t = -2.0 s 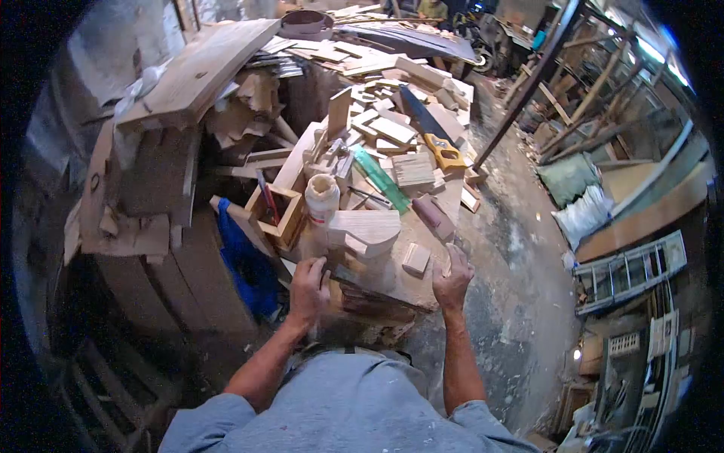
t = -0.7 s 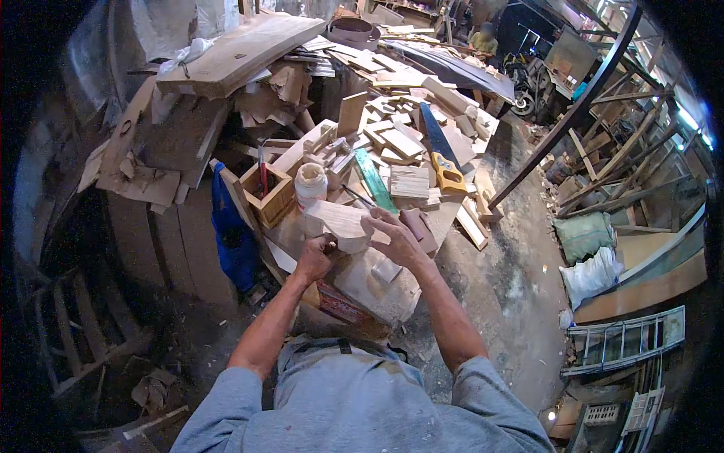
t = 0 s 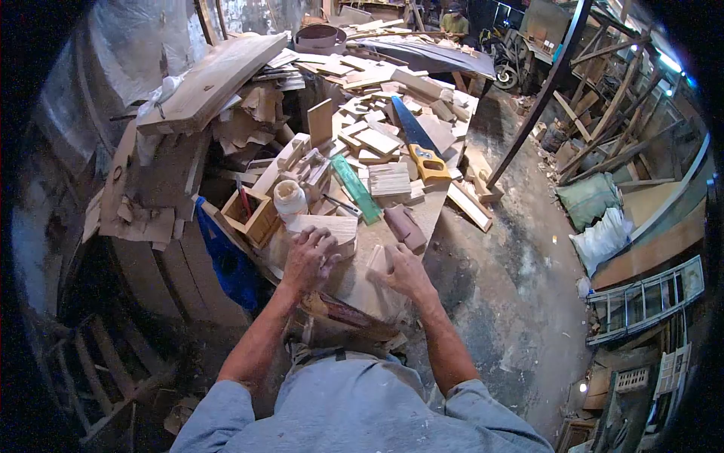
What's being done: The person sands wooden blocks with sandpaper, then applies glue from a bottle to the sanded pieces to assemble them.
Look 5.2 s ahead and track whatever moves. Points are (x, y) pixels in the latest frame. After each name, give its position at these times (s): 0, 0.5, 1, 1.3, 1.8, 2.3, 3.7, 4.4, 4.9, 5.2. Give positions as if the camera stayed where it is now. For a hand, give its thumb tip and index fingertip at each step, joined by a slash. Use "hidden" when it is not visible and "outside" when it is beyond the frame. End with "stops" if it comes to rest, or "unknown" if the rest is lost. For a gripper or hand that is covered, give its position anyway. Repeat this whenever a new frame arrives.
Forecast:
small square wooden block: (378, 260) (372, 254) (360, 235) (360, 232) (381, 228) (319, 275) (318, 251) stops
left hand: (335, 257)/(333, 240) (332, 259)/(334, 241) (330, 262)/(333, 241) (329, 263)/(334, 241) (327, 256)/(325, 237) (309, 278)/(313, 270) (301, 257)/(304, 248) (302, 258)/(305, 249) (295, 258)/(300, 247) (295, 259)/(300, 248)
right hand: (372, 273)/(387, 255) (377, 265)/(378, 239) (362, 249)/(363, 220) (362, 249)/(362, 220) (377, 243)/(387, 215) (319, 290)/(326, 268) (305, 267)/(321, 261) (306, 268)/(323, 261) stops

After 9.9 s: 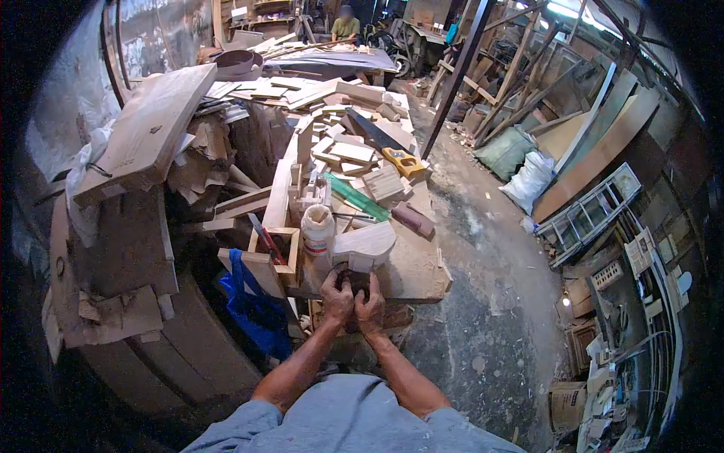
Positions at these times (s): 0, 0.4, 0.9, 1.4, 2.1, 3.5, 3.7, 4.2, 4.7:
small square wooden block: (360, 263) (361, 264) (360, 266) (360, 267) (360, 268) (420, 255) (418, 256) (420, 241) (419, 239)
reddish-brown sandpaper roll: (413, 221) (413, 221) (413, 221) (413, 221) (413, 221) (413, 221) (410, 219) (422, 193) (369, 153)
left hand: (345, 279)/(346, 270) (346, 279)/(347, 268) (350, 278)/(349, 267) (348, 279)/(348, 270) (351, 279)/(349, 267) (421, 260)/(404, 250) (419, 266)/(403, 261) (429, 252)/(409, 240) (430, 252)/(415, 242)
right hand: (359, 291)/(371, 272) (361, 289)/(371, 272) (360, 290)/(374, 271) (362, 291)/(374, 273) (362, 292)/(373, 273) (433, 242)/(437, 225) (424, 235)/(429, 223) (440, 200)/(443, 194) (416, 164)/(412, 155)

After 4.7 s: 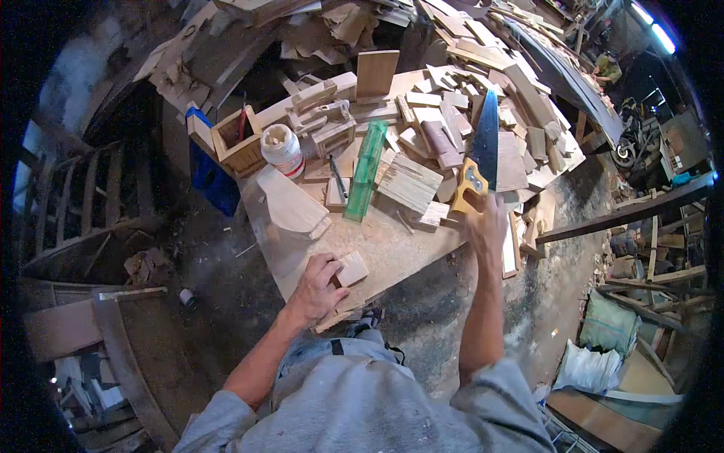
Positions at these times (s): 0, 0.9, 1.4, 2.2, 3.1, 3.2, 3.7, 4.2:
small square wooden block: (352, 268) (337, 277) (317, 283) (312, 285) (309, 287) (311, 286) (317, 284) (317, 285)
hand saw with yellow handle: (481, 156) (482, 171) (488, 278) (258, 339) (250, 337) (250, 338) (251, 335) (256, 333)
left hand: (343, 291)/(341, 264) (323, 289)/(341, 264) (300, 291)/(319, 283) (303, 289)/(320, 287) (305, 286)/(319, 290) (306, 286)/(321, 289) stops
right hand: (472, 209)/(482, 197) (474, 232)/(477, 216) (442, 307)/(471, 298) (213, 362)/(238, 364) (207, 357)/(229, 360) (206, 359)/(230, 362) (206, 353)/(228, 357) (212, 355)/(234, 357)

